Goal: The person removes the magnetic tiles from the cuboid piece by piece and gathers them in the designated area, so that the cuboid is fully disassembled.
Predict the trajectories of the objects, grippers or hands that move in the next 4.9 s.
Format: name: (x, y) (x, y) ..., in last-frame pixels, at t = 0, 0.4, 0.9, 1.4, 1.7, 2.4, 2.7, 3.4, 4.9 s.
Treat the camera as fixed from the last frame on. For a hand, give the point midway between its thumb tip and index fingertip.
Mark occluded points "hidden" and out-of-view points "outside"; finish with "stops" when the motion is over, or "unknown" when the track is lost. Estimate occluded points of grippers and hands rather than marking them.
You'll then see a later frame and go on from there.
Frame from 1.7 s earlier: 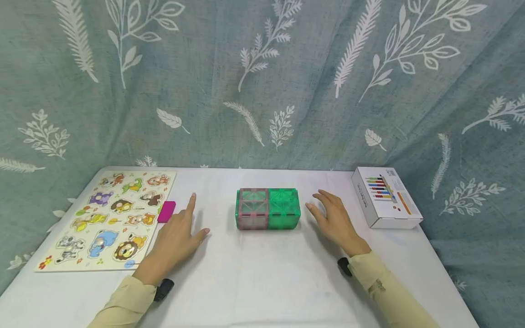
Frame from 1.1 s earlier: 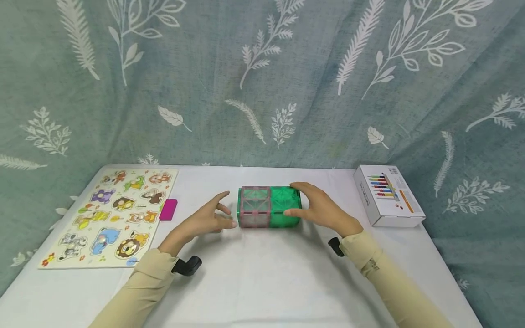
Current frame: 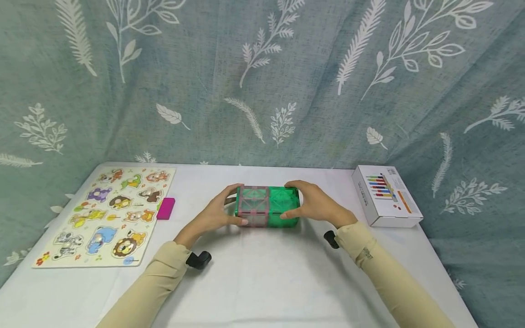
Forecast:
pink and green magnetic tile cuboid: (265, 207) (265, 207) (265, 207) (264, 206) (265, 206) (264, 207) (264, 207) (264, 207) (256, 216)
green square magnetic tile: (284, 200) (284, 200) (284, 200) (284, 199) (283, 199) (283, 199) (283, 196) (284, 190) (280, 185)
right hand: (273, 200) (273, 201) (272, 201) (272, 201) (272, 200) (272, 197) (271, 191) (273, 180) (274, 195)

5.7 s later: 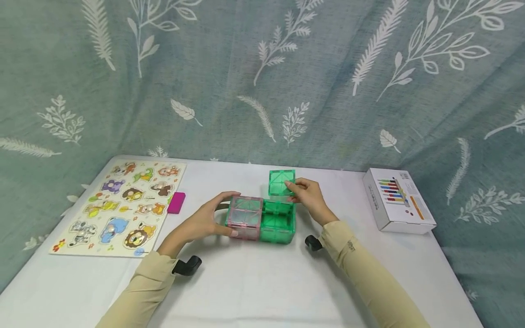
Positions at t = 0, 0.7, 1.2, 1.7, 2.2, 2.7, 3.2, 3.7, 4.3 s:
green square magnetic tile: (282, 183) (276, 180) (272, 178) stops
right hand: (277, 185) (272, 184) (269, 182) (268, 181) (270, 180) (267, 189) (260, 204) (266, 208) (263, 211)

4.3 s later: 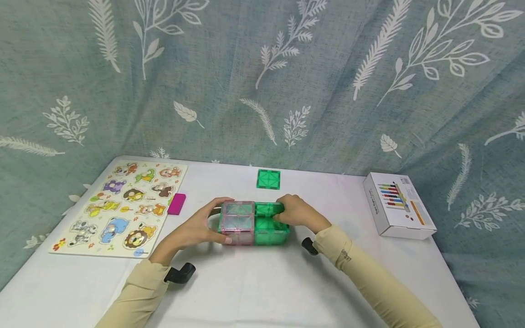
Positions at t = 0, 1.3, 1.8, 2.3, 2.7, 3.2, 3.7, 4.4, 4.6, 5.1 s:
green square magnetic tile: (288, 225) (291, 226) (294, 227) (295, 229) (298, 232) (303, 238) (307, 223) (302, 185) (299, 184) (298, 181)
right hand: (263, 213) (272, 213) (275, 219) (277, 221) (281, 222) (292, 228) (300, 214) (301, 184) (298, 183) (296, 181)

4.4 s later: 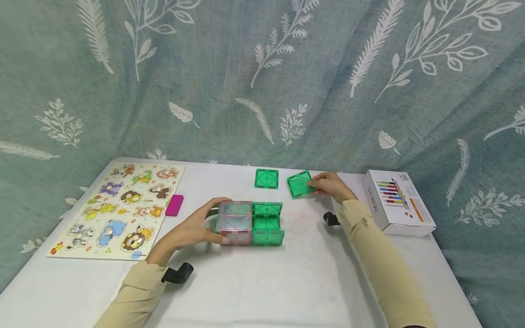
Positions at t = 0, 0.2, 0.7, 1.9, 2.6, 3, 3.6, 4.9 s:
right hand: (299, 182) (296, 181) (295, 180) (292, 186) (293, 187) (295, 187) (269, 181) (248, 220)

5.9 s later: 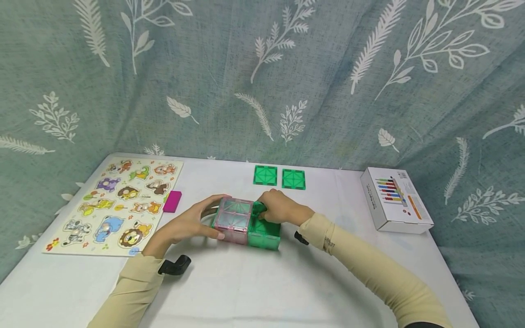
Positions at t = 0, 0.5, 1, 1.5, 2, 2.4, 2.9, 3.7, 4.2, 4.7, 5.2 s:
green square magnetic tile: (262, 210) (264, 209) (271, 206) (279, 206) (290, 207) (300, 199) (317, 185) (323, 182) stops
right hand: (249, 218) (252, 217) (260, 212) (269, 207) (279, 202) (288, 198) (307, 187) (318, 181) stops

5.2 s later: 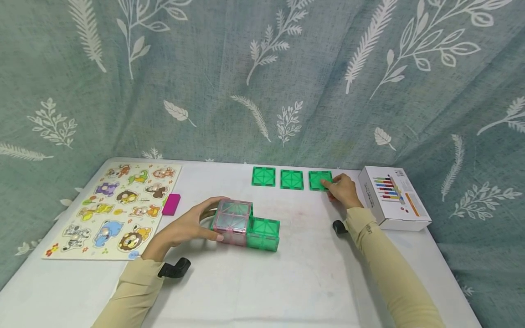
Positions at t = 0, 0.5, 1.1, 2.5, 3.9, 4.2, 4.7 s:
pink and green magnetic tile cuboid: (242, 225) (242, 225) (242, 226) (241, 226) (230, 227) stops
green square magnetic tile: (262, 243) (262, 243) (262, 243) (262, 243) (248, 243) stops
right hand: (318, 180) (317, 183) (317, 186) (253, 215) (235, 247) stops

